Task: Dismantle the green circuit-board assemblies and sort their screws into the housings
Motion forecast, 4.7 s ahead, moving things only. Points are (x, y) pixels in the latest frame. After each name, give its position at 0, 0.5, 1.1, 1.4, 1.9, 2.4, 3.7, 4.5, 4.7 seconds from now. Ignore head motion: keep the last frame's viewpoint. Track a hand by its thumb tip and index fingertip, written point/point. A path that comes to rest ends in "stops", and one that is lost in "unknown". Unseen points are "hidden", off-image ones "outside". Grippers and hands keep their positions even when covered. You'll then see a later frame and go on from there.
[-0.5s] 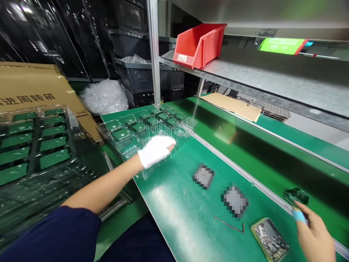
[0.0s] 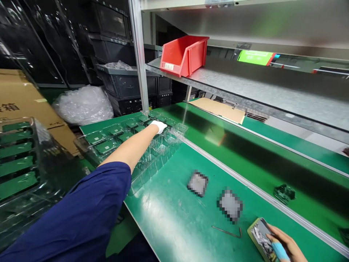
green circuit-board assembly: hidden (180, 196) (206, 239) (208, 236) (208, 236) (205, 236) (208, 242) (203, 237) (204, 239)
left hand: (163, 132)/(167, 127) (179, 184)/(183, 187) (198, 177)/(195, 178) (197, 177)/(195, 178) outside (205, 251)/(207, 221) (208, 239)/(216, 234) (203, 240)/(207, 221) (202, 234)/(205, 212)

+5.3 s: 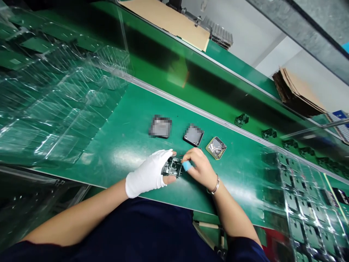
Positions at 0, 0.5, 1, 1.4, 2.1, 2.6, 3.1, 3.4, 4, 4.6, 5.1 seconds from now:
green circuit-board assembly: (173, 167) (171, 169) (170, 167) (170, 174) (166, 160) (165, 162) (165, 161) (167, 161) (171, 164) (177, 166) (178, 161)
left hand: (177, 178)/(177, 154) (173, 171)/(177, 159) (173, 169)/(175, 158) (170, 164)/(167, 168) (160, 169)/(164, 151) (156, 169)/(162, 152) (158, 168)/(163, 152) (161, 169)/(164, 152) (167, 170)/(172, 153) (168, 163)/(173, 153) (175, 167)/(171, 172)
right hand: (187, 158)/(185, 161) (181, 167)/(178, 167) (181, 165)/(175, 161) (180, 170)/(173, 168) (188, 156)/(183, 155) (181, 164)/(174, 162) (180, 167)/(174, 166) (180, 159)/(178, 158) (215, 146)/(210, 144) (208, 149)/(205, 146) (182, 167)/(179, 167)

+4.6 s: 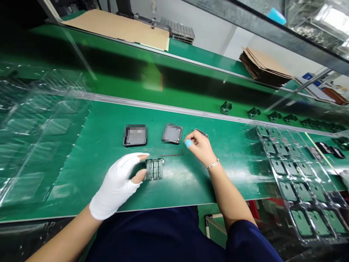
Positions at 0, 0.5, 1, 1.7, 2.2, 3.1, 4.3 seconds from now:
left hand: (146, 168)/(149, 158) (152, 170)/(151, 176) (152, 162)/(157, 158) (152, 163)/(157, 158) (155, 160)/(156, 152) (152, 161)/(153, 157) (155, 160)/(156, 157)
right hand: (187, 143)/(184, 141) (160, 168)/(155, 169) (159, 162)/(157, 163) (160, 163)/(157, 164) (159, 162)/(157, 159) (165, 163)/(159, 162) (161, 160)/(159, 162)

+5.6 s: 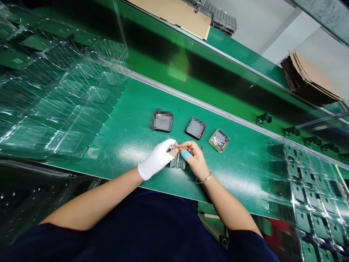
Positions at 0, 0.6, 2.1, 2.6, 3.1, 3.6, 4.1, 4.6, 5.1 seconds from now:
green circuit-board assembly: (177, 159) (179, 160) (249, 103) stops
green circuit-board assembly: hidden hidden hidden hidden hidden (178, 160) (177, 157) (178, 152) (177, 150)
left hand: (178, 149)/(178, 148) (156, 136)/(157, 130) outside (97, 41)/(93, 37) unknown
right hand: (181, 152)/(182, 149) (178, 174)/(177, 148) unknown

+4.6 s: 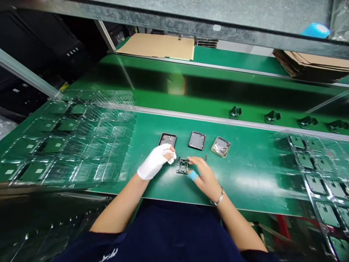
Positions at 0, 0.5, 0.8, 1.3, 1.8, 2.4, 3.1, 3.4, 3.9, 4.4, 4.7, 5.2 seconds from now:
green circuit-board assembly: (183, 166) (182, 164) (182, 164) (182, 175) (185, 178) (183, 177) (181, 171) (181, 170) (179, 169) (182, 169) stops
left hand: (175, 153)/(173, 154) (182, 181)/(175, 186) (181, 174)/(177, 162) (186, 181)/(185, 168) (188, 185)/(186, 172) (185, 174)/(187, 170) (183, 174)/(180, 160) (183, 175)/(180, 159) (176, 171)/(179, 170) (183, 182)/(181, 187) (184, 189)/(182, 193) (185, 180)/(181, 161)
right hand: (189, 172)/(186, 159) (186, 190)/(176, 190) (193, 177)/(191, 178) (190, 175)/(188, 176) (192, 175)/(190, 175) (189, 176)/(188, 177) (204, 140)/(201, 140) (202, 141)/(200, 141) (182, 170)/(182, 173) (184, 184)/(184, 186) (183, 190)/(185, 190) (191, 171)/(189, 173)

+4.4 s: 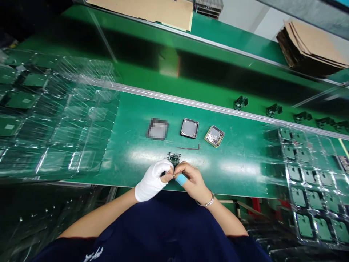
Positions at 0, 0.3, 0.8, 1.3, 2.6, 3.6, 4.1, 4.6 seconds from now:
green circuit-board assembly: (174, 159) (174, 159) (172, 161) (171, 165) (172, 164) (167, 157) stops
left hand: (174, 173)/(172, 178) (175, 180)/(173, 183) (176, 170)/(173, 150) (174, 168)/(175, 155) (170, 164)/(167, 146) (167, 164)/(164, 150) (168, 165)/(165, 150) (170, 170)/(165, 148)
right hand: (175, 175)/(175, 177) (174, 181)/(176, 181) (183, 161)/(181, 163) (182, 164)/(178, 164) (186, 157)/(181, 155) (183, 157)/(177, 156) (183, 160)/(177, 159) (178, 158)/(179, 159)

